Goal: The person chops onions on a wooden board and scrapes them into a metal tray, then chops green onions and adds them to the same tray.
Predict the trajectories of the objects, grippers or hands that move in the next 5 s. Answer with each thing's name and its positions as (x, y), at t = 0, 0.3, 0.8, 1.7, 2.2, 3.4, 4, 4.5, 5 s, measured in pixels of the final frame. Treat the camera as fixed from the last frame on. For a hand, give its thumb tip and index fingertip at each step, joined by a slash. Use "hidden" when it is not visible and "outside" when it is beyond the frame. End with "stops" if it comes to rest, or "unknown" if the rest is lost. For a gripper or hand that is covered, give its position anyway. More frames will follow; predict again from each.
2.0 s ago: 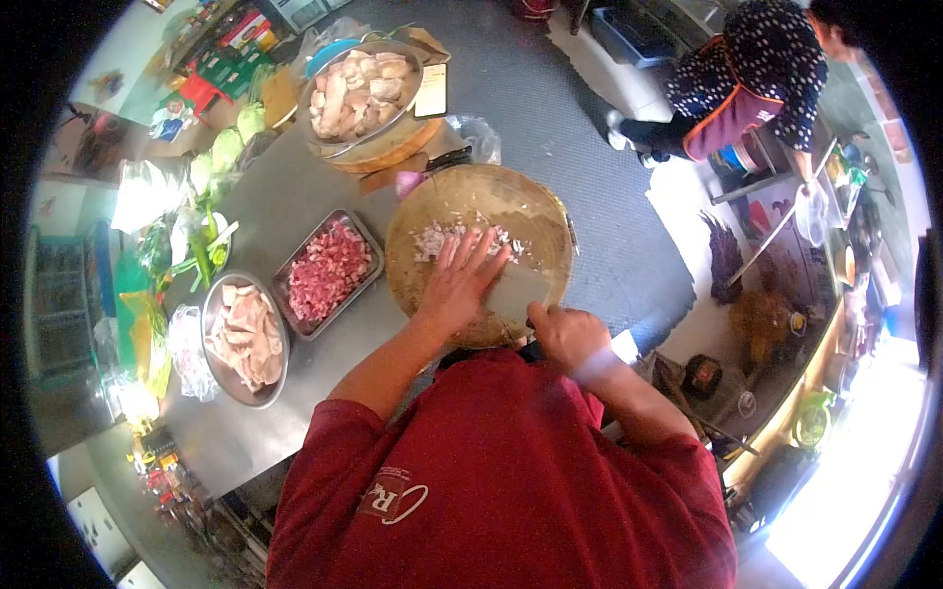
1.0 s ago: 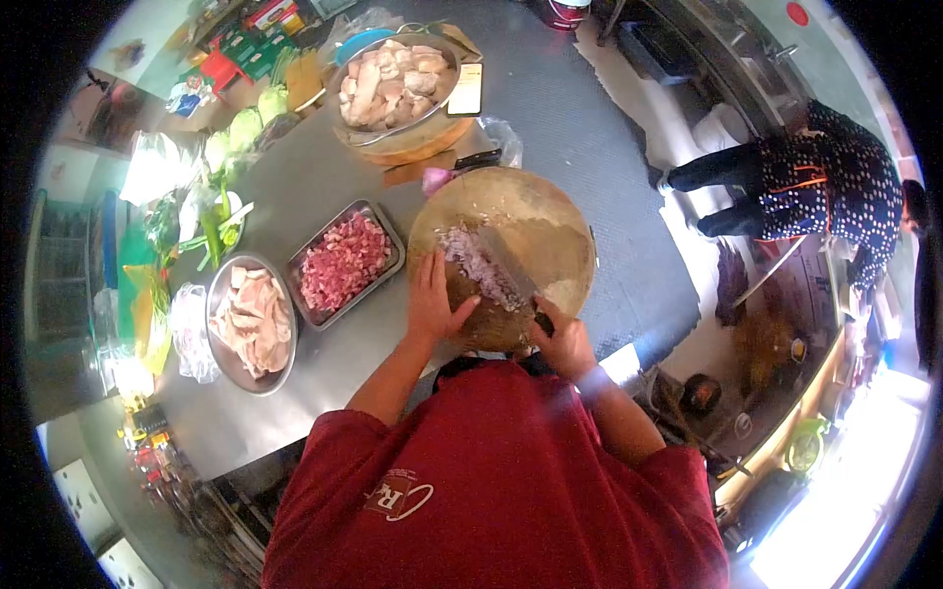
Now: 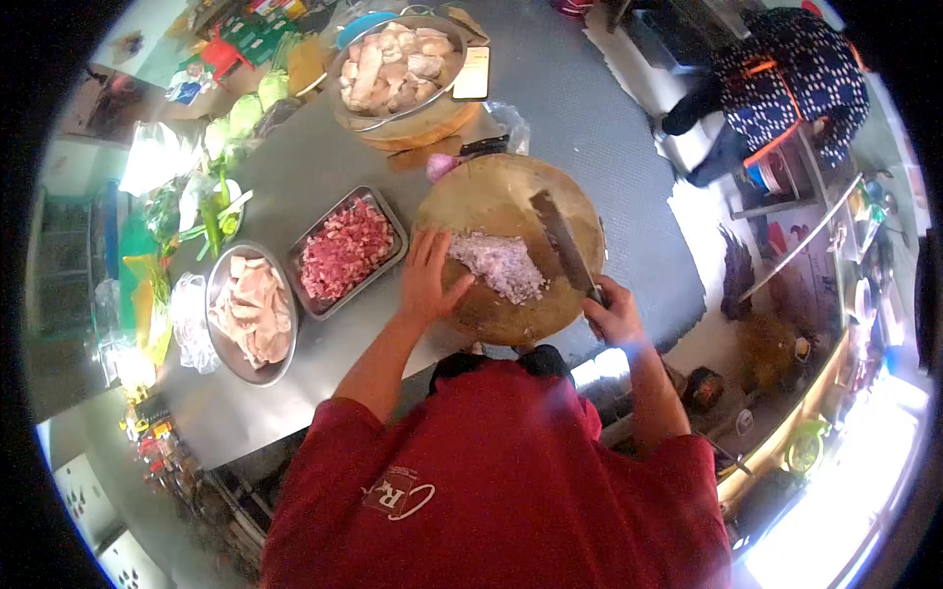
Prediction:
cleaver with black handle: (564, 246) (590, 276) (529, 264) (414, 237) (336, 247) (354, 266) (497, 207) (522, 225) (519, 266)
pile of chopped red onion: (498, 265) (502, 265) (497, 254) (401, 223) (344, 232) (342, 228) (338, 236) stops
left hand: (468, 268)/(445, 223) (488, 265)/(470, 217) (506, 266)/(482, 220) (394, 234)/(364, 202) (346, 238)/(335, 213) (319, 217)/(317, 210) (378, 248)/(378, 236) (419, 272)/(421, 253) (438, 276)/(439, 250)
right hand: (587, 302)/(583, 292) (596, 319)/(596, 327) (516, 308)/(525, 310) (403, 283)/(415, 295) (323, 288)/(329, 287) (372, 317)/(380, 316) (525, 238)/(530, 223) (589, 268)/(584, 250) (542, 316)/(548, 309)

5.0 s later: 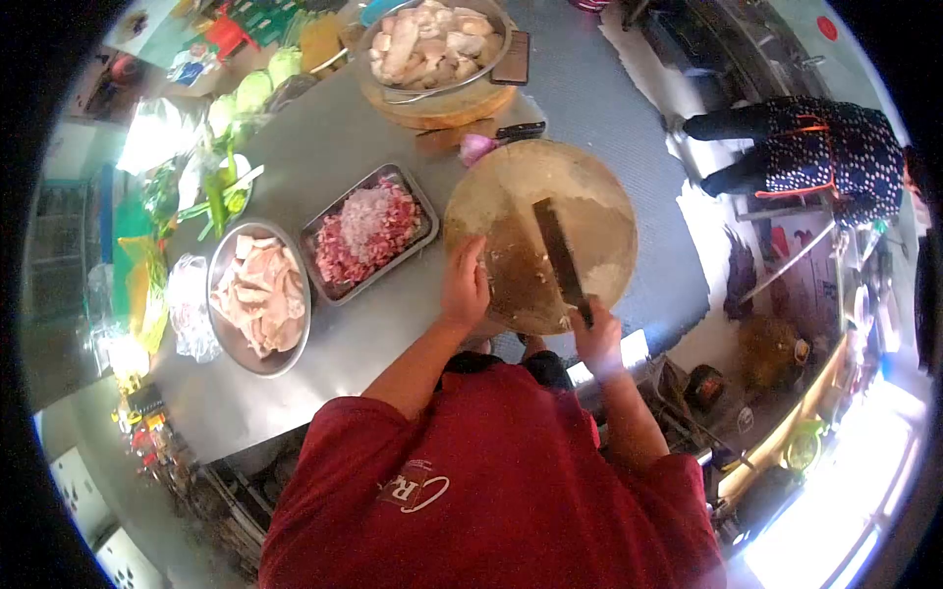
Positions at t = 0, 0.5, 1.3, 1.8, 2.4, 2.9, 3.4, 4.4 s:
cleaver with black handle: (558, 253) (548, 280) (406, 243) (380, 236) (396, 228) (455, 207) (540, 215) (550, 226)
left hand: (476, 260)/(479, 233) (499, 263)/(495, 230) (364, 237)/(360, 199) (357, 269)/(386, 236) (380, 271)/(391, 236) (335, 244)/(327, 226) (259, 204)/(256, 192) (241, 178)/(239, 165)
right hand: (580, 306)/(585, 299) (542, 325)/(544, 332) (409, 278)/(417, 290) (396, 277)/(409, 277) (410, 265)/(421, 275) (472, 271)/(481, 275) (542, 264)/(550, 255) (540, 274)/(555, 257)

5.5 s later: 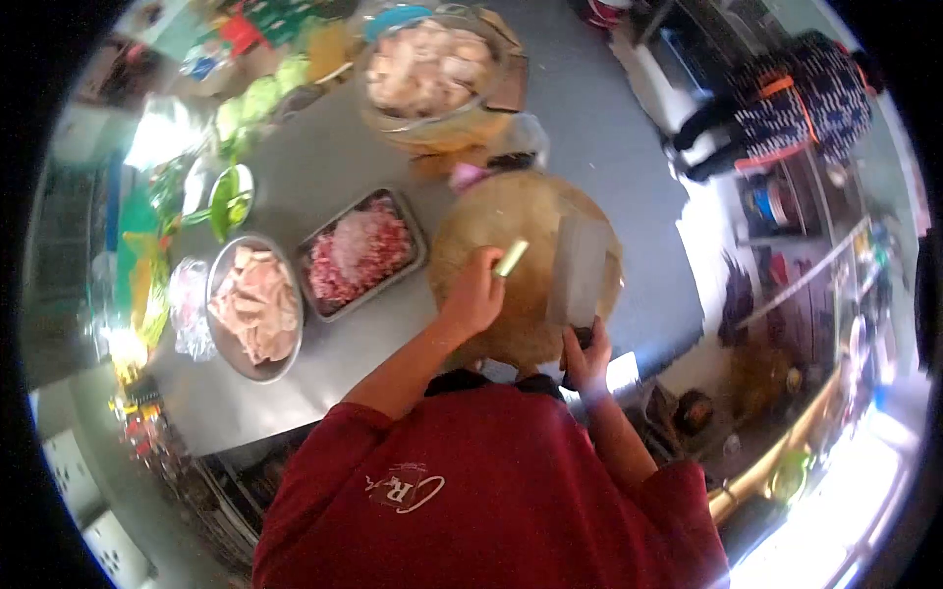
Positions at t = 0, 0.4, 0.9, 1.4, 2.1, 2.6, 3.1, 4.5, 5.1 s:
cleaver with black handle: (578, 274) (576, 302) (545, 307) (534, 297) (539, 311) (541, 316) (575, 330) (560, 309) (528, 304)
green onion stalk: (483, 284) (485, 295) (486, 293) (487, 297) (287, 249) (274, 206) stops
green onion stalk: (197, 216) (197, 216) (197, 216) (197, 216) (197, 216) (197, 216) (197, 220) (457, 292) (440, 299)
left hand: (508, 267)/(505, 253) (515, 300)/(515, 280) (511, 298)/(510, 287) (504, 294)/(504, 281) (286, 232)/(285, 217) (289, 217)/(290, 206) (230, 200)/(230, 201) (490, 277)/(482, 259) (477, 287)/(474, 278)
right hand: (570, 322)/(578, 318) (589, 352)/(595, 345) (571, 353)/(577, 345) (565, 344)/(573, 335) (558, 367)/(565, 363) (553, 368)/(561, 362) (582, 383)/(586, 368) (567, 367)/(575, 353) (553, 344)/(563, 338)

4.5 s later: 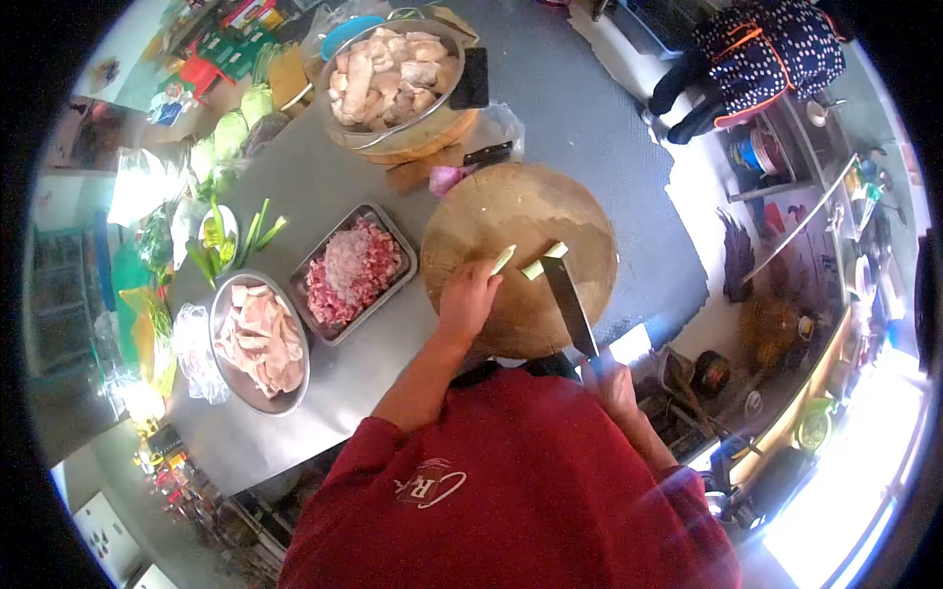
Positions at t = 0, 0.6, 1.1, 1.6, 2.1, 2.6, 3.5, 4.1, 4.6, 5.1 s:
cleaver with black handle: (569, 303) (536, 302) (519, 313) (511, 315) (528, 314) (605, 297) (604, 281) (568, 300) (562, 289) (530, 285)
green onion stalk: (464, 299) (448, 307) (448, 313) (423, 340) (246, 251) (252, 231) stops
pale green onion pieces: (545, 261) (545, 261) (545, 261) (545, 261) (545, 261) (536, 261) (536, 282) (530, 289) stops
left hand: (495, 279)/(485, 262) (483, 291)/(480, 283) (479, 294)/(479, 285) (466, 300)/(466, 285) (286, 226)/(287, 210) (506, 271)/(505, 260) (528, 292)/(537, 279) (532, 307)/(536, 286) stops
right hand: (583, 360)/(589, 344) (566, 339)/(575, 332) (560, 346)/(564, 341) (561, 342)/(568, 334) (555, 356)/(562, 342) (607, 351)/(615, 348) (629, 328)/(634, 322) (612, 319)/(615, 307) (625, 307)/(623, 298) (609, 303)/(605, 292)

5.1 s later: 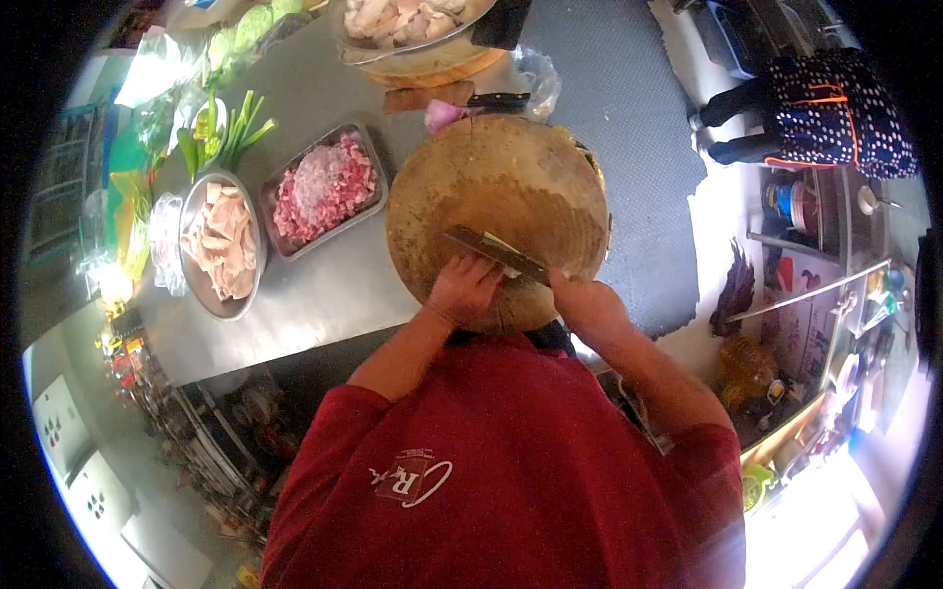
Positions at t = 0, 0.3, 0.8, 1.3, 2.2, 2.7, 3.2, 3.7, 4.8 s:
cleaver with black handle: (498, 255) (538, 267) (528, 271) (540, 272) (538, 274) (533, 278) (515, 258) (534, 275) (528, 285)
right hand: (577, 302)/(577, 290) (609, 317)/(615, 313) (582, 306)/(585, 299) (609, 325)/(614, 315) (600, 318)/(603, 308) (584, 313)/(592, 304) (567, 292)/(574, 283) (598, 322)/(607, 315) (594, 327)/(597, 318)

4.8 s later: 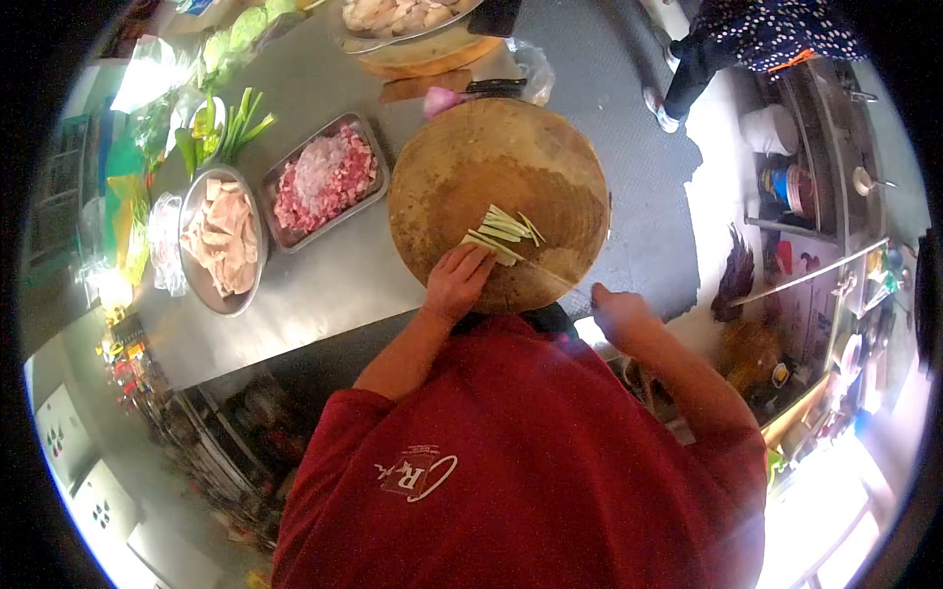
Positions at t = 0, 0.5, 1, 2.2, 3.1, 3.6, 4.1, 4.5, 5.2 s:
right hand: (601, 304)/(603, 296) (563, 292)/(568, 283) (600, 314)/(606, 304) (587, 301)/(597, 293) (599, 302)/(604, 290) (572, 299)/(581, 290) (572, 294)/(576, 285) (583, 307)/(592, 293) (575, 304)/(583, 290)

